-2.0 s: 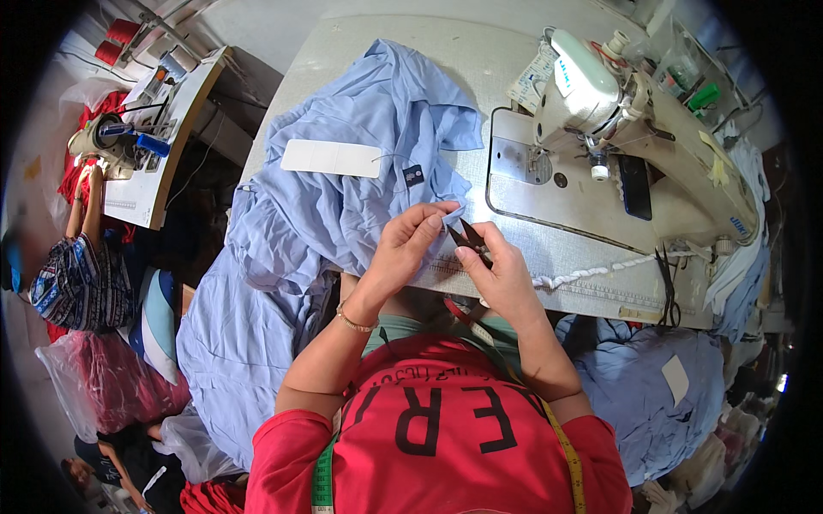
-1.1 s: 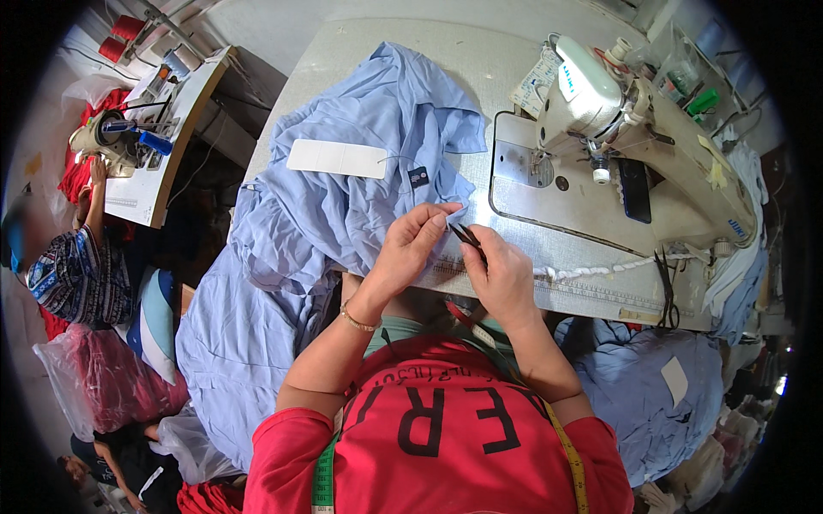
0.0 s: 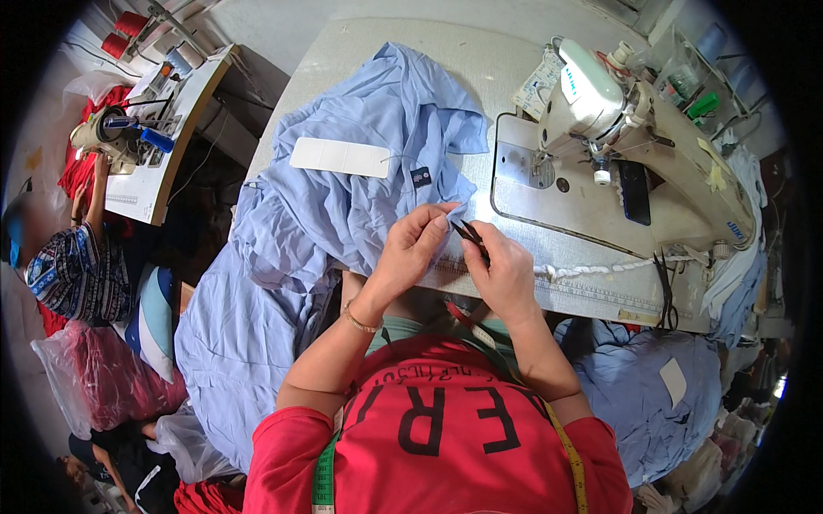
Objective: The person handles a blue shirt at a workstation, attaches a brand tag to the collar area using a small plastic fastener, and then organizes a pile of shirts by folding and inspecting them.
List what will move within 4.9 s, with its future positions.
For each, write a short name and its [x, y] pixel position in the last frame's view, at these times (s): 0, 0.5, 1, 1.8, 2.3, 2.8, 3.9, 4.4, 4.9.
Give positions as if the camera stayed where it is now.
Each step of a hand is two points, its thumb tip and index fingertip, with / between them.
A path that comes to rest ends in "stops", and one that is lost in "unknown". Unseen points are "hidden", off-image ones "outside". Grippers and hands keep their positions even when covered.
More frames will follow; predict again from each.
left hand: [443, 221]/[453, 225] [444, 221]/[454, 225] [441, 223]/[453, 220] [438, 221]/[452, 216] [441, 223]/[452, 220] [446, 227]/[452, 224] [450, 241]/[451, 230] stops

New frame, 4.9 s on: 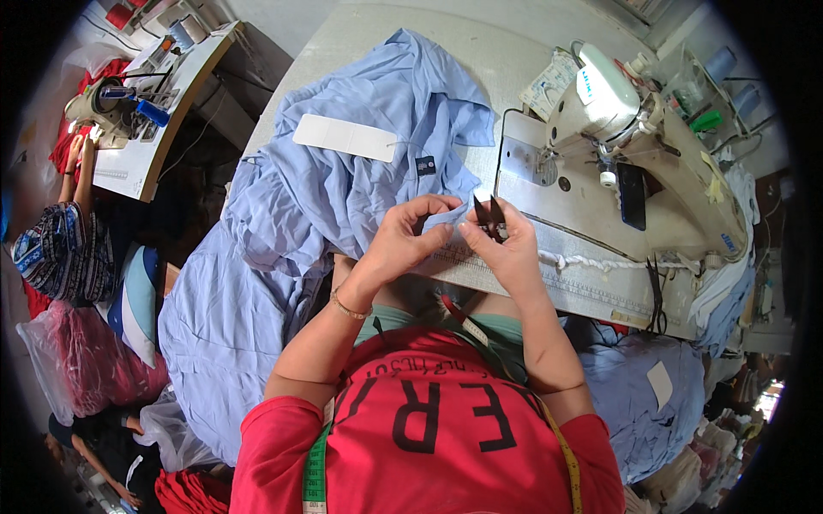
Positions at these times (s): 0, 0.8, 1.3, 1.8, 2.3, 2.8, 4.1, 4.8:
thread snips with black blades: [494, 225] [491, 228] [483, 241] [478, 239] stops
left hand: [450, 229]/[450, 221] [444, 232]/[448, 227] [446, 229]/[452, 220] [442, 228]/[453, 218] [443, 225]/[452, 218] [444, 224]/[451, 219] [439, 213]/[453, 213] [439, 217]/[450, 220]

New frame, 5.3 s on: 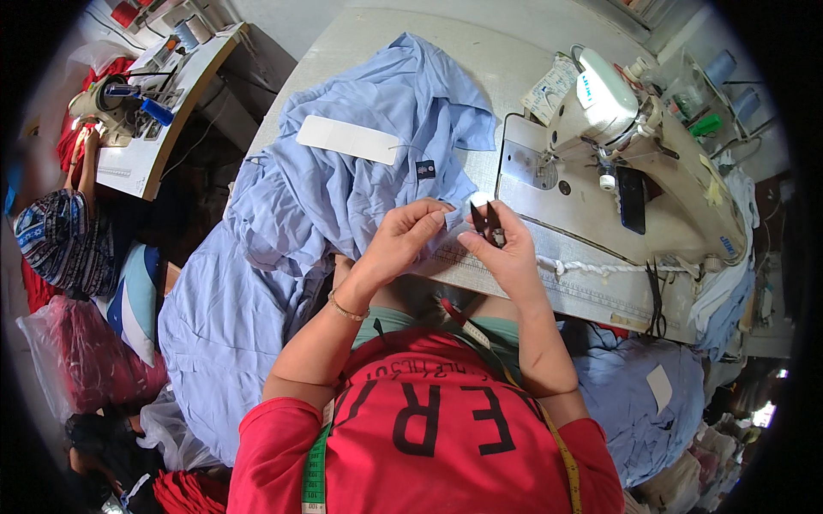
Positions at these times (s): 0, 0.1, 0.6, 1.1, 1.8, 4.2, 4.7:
light blue shirt with white hang tag: [375, 157] [376, 157] [376, 157] [374, 156] [361, 157] stops
thread snips with black blades: [491, 229] [486, 231] [485, 227] [505, 221] [571, 226] stops
left hand: [439, 219]/[449, 219] [440, 219]/[451, 218] [446, 220]/[456, 220] [443, 218]/[452, 219] [463, 229]/[464, 224] [444, 204]/[436, 200] [420, 205]/[418, 206]
right hand: [460, 235]/[470, 220] [457, 238]/[466, 221] [458, 229]/[464, 217] [479, 220]/[488, 222] [499, 237]/[487, 196] [470, 201]/[472, 198] [459, 201]/[457, 198]

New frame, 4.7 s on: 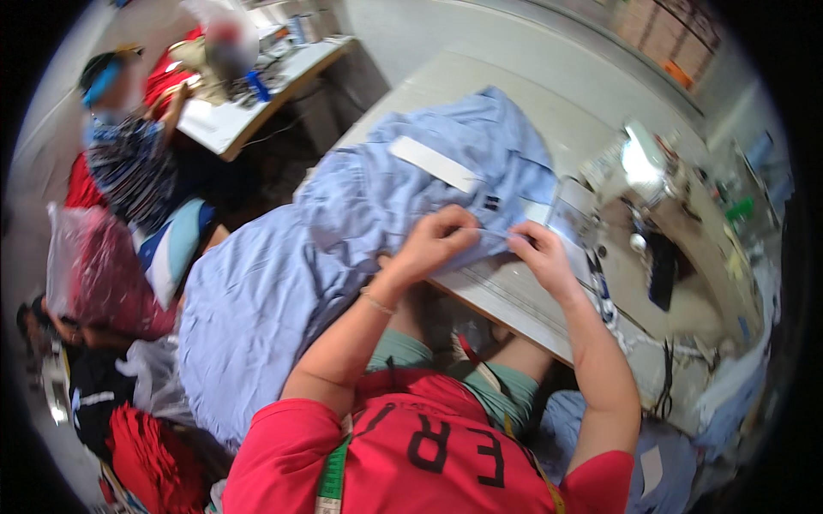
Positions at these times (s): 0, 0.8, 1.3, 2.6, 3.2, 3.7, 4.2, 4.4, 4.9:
thread snips with black blades: [601, 283] [601, 283] [601, 283] [601, 283] [598, 291] [550, 281] [517, 268] stops
left hand: [475, 235]/[474, 237] [471, 232]/[474, 239] [467, 227]/[470, 233] [486, 229]/[491, 245] [491, 237]/[491, 244] [494, 243]/[500, 254] [496, 248]/[500, 265] [498, 250]/[500, 266] [496, 253]/[490, 271]
right hand: [510, 243]/[508, 240] [509, 244]/[506, 245] [508, 243]/[504, 243] [512, 259]/[508, 250] [577, 283]/[579, 264] [546, 294]/[550, 274] [513, 280]/[521, 259] stops

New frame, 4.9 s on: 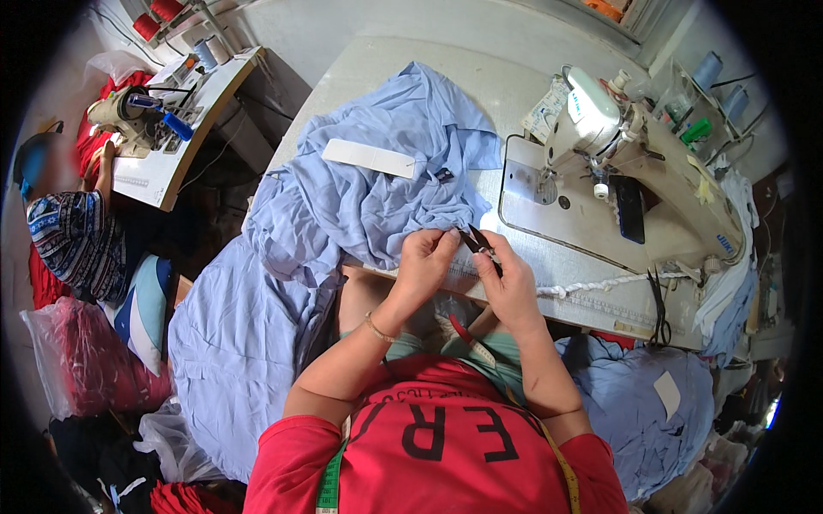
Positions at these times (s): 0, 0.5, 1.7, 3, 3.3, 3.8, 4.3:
thread snips with black blades: [482, 247] [487, 241] [488, 248] [483, 242] [484, 245] [480, 247] [464, 258]
left hand: [455, 232]/[454, 250] [459, 234]/[456, 251] [462, 248]/[460, 235] [449, 249]/[442, 209] [454, 246]/[456, 236] [441, 237]/[442, 234] [443, 241]/[441, 238]
right hand: [479, 257]/[480, 237] [472, 242]/[475, 226] [475, 240]/[478, 233] [460, 252]/[458, 247] [462, 255]/[460, 249] [470, 253]/[473, 242] [457, 263]/[465, 253]

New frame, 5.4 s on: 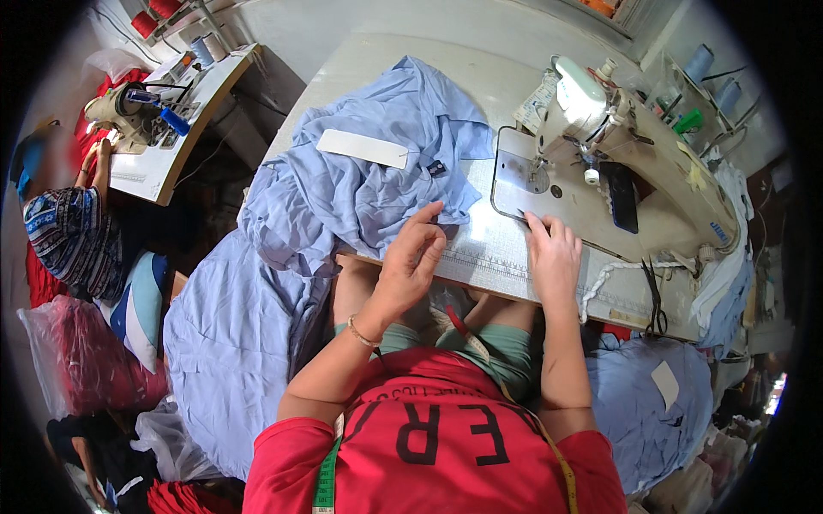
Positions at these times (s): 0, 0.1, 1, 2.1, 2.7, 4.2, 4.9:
left hand: [444, 243]/[441, 238] [444, 245]/[442, 242] [429, 237]/[423, 226] [430, 231]/[427, 215] [418, 239]/[415, 226] [421, 232]/[417, 228] [425, 211]/[424, 211]
right hand: [527, 238]/[529, 217] [519, 235]/[523, 211] [455, 227]/[457, 226] [456, 233]/[459, 225] [436, 233]/[437, 222] [490, 227]/[493, 222] [455, 213]/[447, 197]

